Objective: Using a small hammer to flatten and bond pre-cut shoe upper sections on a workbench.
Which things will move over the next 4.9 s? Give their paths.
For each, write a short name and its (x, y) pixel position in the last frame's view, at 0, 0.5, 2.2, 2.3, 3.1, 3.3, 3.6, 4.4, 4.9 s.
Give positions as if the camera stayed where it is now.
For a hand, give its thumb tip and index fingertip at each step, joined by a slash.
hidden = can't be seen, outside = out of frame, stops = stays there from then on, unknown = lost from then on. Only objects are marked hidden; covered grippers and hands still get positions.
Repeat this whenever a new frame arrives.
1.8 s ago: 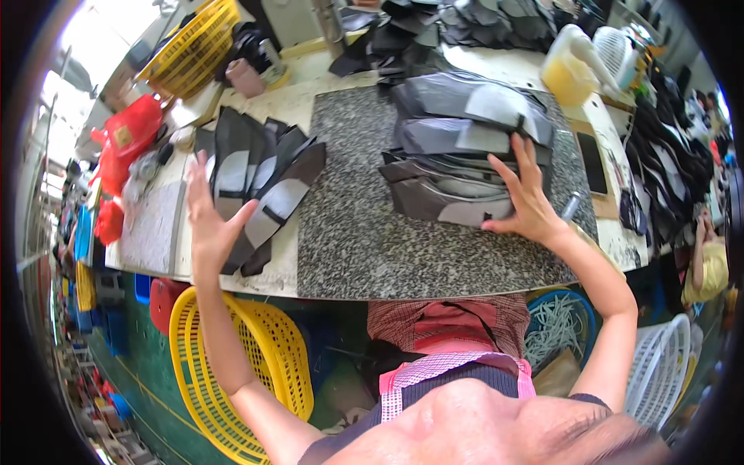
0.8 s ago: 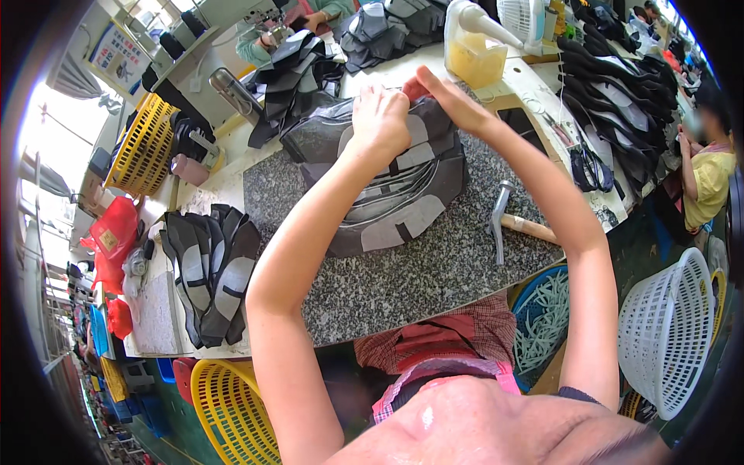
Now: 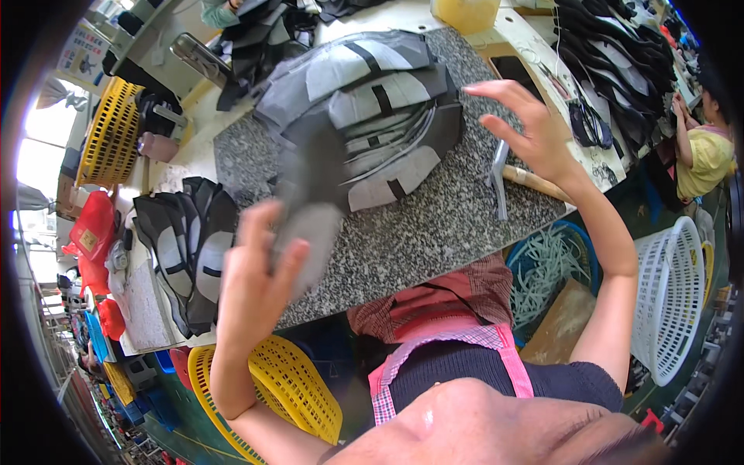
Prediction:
small hammer with wooden handle: (517, 177) (522, 172) (552, 246) (548, 248) (534, 234) (539, 223) (523, 240) (521, 239) (511, 253)
black shoe upper piece with grey patch: (308, 209) (421, 263) (443, 259) (444, 258) (439, 269) (436, 269) (436, 271) (435, 273) (434, 279)
left hand: (304, 245)/(279, 208) (453, 262)/(462, 227) (469, 227)/(473, 208) (473, 225)/(477, 207) (461, 241)/(471, 226) (459, 243)/(473, 226) (466, 237)/(465, 228) (461, 247)/(464, 237) (455, 255)/(457, 244)
right hand: (485, 121)/(474, 93) (515, 177)/(523, 161) (542, 261)/(535, 249) (540, 261)/(533, 253) (533, 238)/(531, 233) (535, 226)/(540, 227) (523, 245)/(527, 243) (522, 244)/(521, 233) (515, 260)/(510, 246)

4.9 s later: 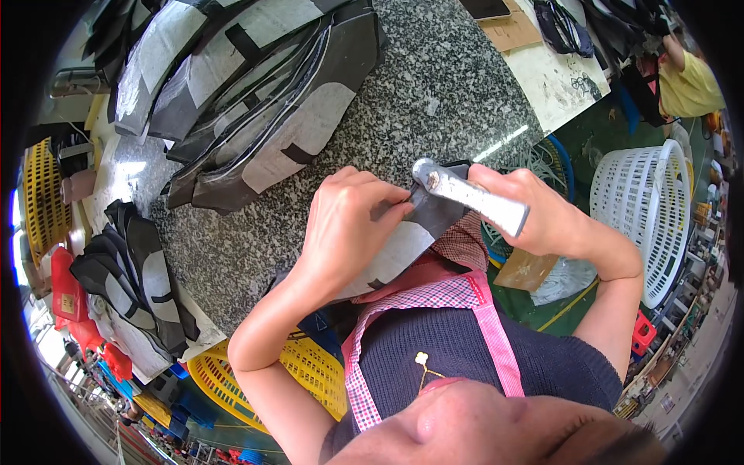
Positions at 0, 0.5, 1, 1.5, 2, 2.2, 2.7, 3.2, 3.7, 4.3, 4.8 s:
small hammer with wooden handle: (474, 199) (473, 197) (509, 159) (509, 148) (481, 167) (509, 166) (468, 180) (483, 194) (433, 237) (477, 159) (449, 176)
black shoe upper piece with grey patch: (381, 246) (380, 252) (399, 217) (404, 207) (401, 219) (399, 221) (399, 225) (404, 225) (401, 231) (417, 194) (426, 186)
left hand: (402, 211)/(402, 197) (393, 223)/(396, 207) (413, 184)/(423, 161) (409, 188)/(414, 171) (396, 201)/(394, 189) (390, 217)/(393, 193) (385, 220)/(383, 204) (384, 237)/(384, 208) (366, 245)/(363, 234) (390, 206)/(385, 190) (382, 210)/(376, 202)
right hand: (480, 208)/(472, 192) (479, 211)/(473, 191) (493, 172)/(491, 158) (502, 159)/(497, 146) (480, 183)/(473, 166) (494, 194)/(488, 170) (463, 200)/(457, 176) (464, 222)/(458, 196) (439, 240)/(442, 223) (455, 184)/(448, 163) (453, 194)/(455, 180)

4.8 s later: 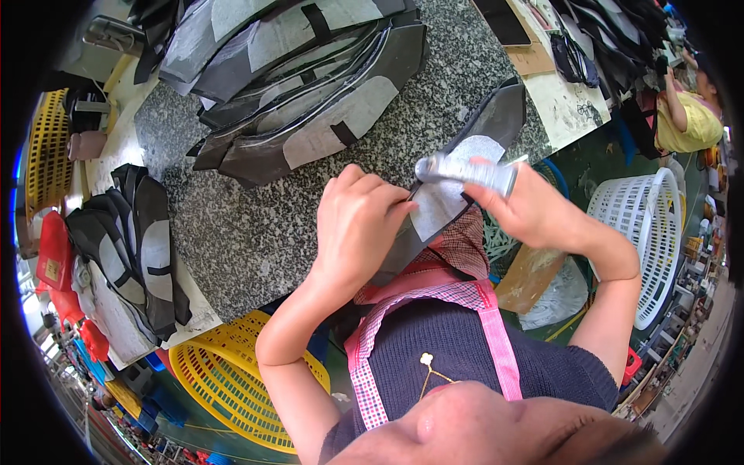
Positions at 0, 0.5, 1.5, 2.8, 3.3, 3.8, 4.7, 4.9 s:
small hammer with wooden handle: (472, 176) (483, 187) (438, 206) (411, 232) (409, 204) (531, 60) outside outside
black shoe upper piece with grey patch: (448, 186) (439, 201) (430, 202) (425, 189) (418, 192) (131, 246) (124, 241) (124, 241)
left hand: (404, 205)/(401, 196) (390, 239)/(397, 214) (362, 251)/(365, 233) (400, 270)/(398, 244) (413, 248)/(413, 223) (159, 283)/(136, 262) outside (327, 4)/outside
right hand: (475, 191)/(477, 180) (472, 215)/(464, 196) (440, 228)/(437, 212) (416, 241)/(417, 224) (420, 217)/(407, 206) (543, 49)/(521, 81) outside outside

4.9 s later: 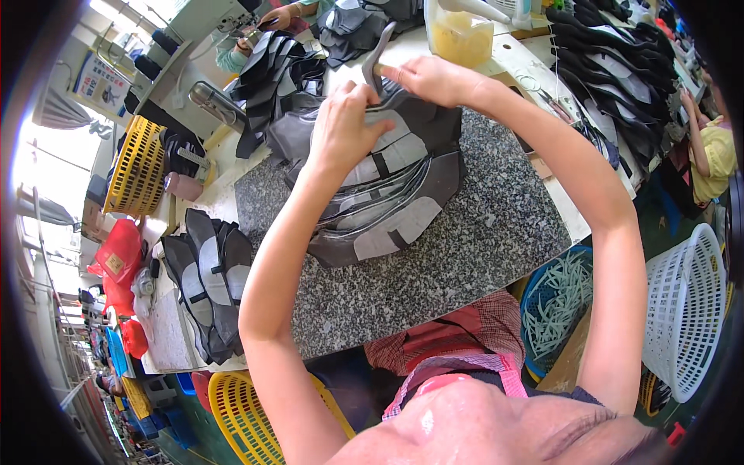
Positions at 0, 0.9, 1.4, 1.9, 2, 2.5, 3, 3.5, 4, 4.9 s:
small hammer with wooden handle: (395, 72) (516, 224) (522, 294) (524, 269) (510, 276) (523, 261) (508, 285) (505, 288) (498, 292) (514, 249)
black shoe upper piece with grey patch: (355, 122) (419, 304) (429, 311) (431, 313) (428, 314) (431, 316) (430, 317) (424, 316) (425, 327) (448, 305)
left hand: (397, 129)/(379, 104) (447, 302)/(444, 279) (468, 270)/(465, 262) (455, 287)/(462, 273) (453, 290)/(460, 276) (456, 287)/(458, 277) (455, 288)/(452, 277) (450, 301)/(454, 283) (437, 306)/(440, 298) (447, 290)/(450, 278)
right hand: (390, 74)/(413, 96) (514, 233)/(510, 245) (522, 310)/(513, 288) (521, 276)/(519, 272) (521, 277)/(521, 274) (516, 272)/(514, 263) (512, 296)/(509, 284) (502, 291)/(510, 284) (496, 303)/(503, 289) (509, 262)/(514, 258)

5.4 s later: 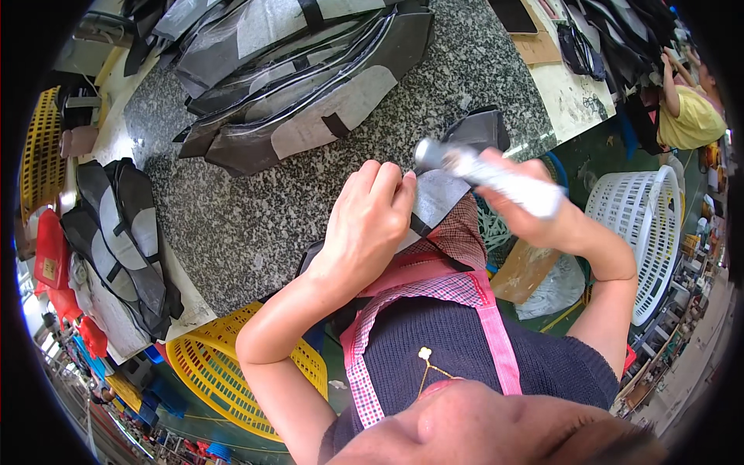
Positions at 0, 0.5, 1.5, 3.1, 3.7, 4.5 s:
small hammer with wooden handle: (491, 179) (471, 165) (443, 193) (446, 209) (430, 227) (422, 221)
black shoe upper piece with grey patch: (413, 212) (404, 217) (400, 222) (433, 179) (429, 183) (423, 182)
left hand: (397, 206)/(409, 178) (387, 216)/(389, 201) (366, 242)/(368, 227) (369, 234)/(373, 211) (366, 237)/(361, 225) (362, 244)/(356, 235)
right hand: (482, 189)/(481, 175) (471, 181)/(477, 171) (446, 220)/(444, 199) (459, 221)/(457, 202) (438, 236)/(438, 219) (432, 239)/(425, 218)

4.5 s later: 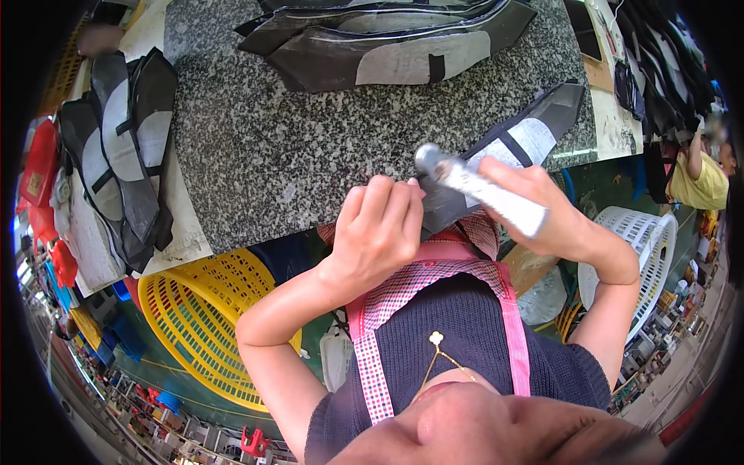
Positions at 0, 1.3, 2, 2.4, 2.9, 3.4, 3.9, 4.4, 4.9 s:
small hammer with wooden handle: (482, 191) (599, 77) (470, 35) (566, 135) (525, 184) (535, 183) (568, 133) (524, 155) (520, 159)
black shoe upper piece with grey patch: (502, 151) (106, 133) stops
black shoe upper piece with grey patch: (421, 60) (421, 60) (527, 187) (417, 173) (412, 167) (410, 178) (412, 181) (421, 181) (419, 189)
left hand: (409, 201)/(406, 189) (166, 118)/(157, 104) (509, 240)/(507, 223) (379, 189)/(373, 160) (477, 120)/(471, 105) (468, 128)/(470, 119) (459, 140)/(469, 128) (456, 150)/(468, 137) (450, 151)/(458, 137)
right hand: (487, 210)/(487, 188) (604, 72)/(572, 83) (440, 35)/(473, 37) (557, 148)/(555, 145) (521, 206)/(515, 181) (531, 198)/(521, 180) (556, 150)/(541, 139) (537, 165)/(534, 153) (525, 165)/(525, 156)

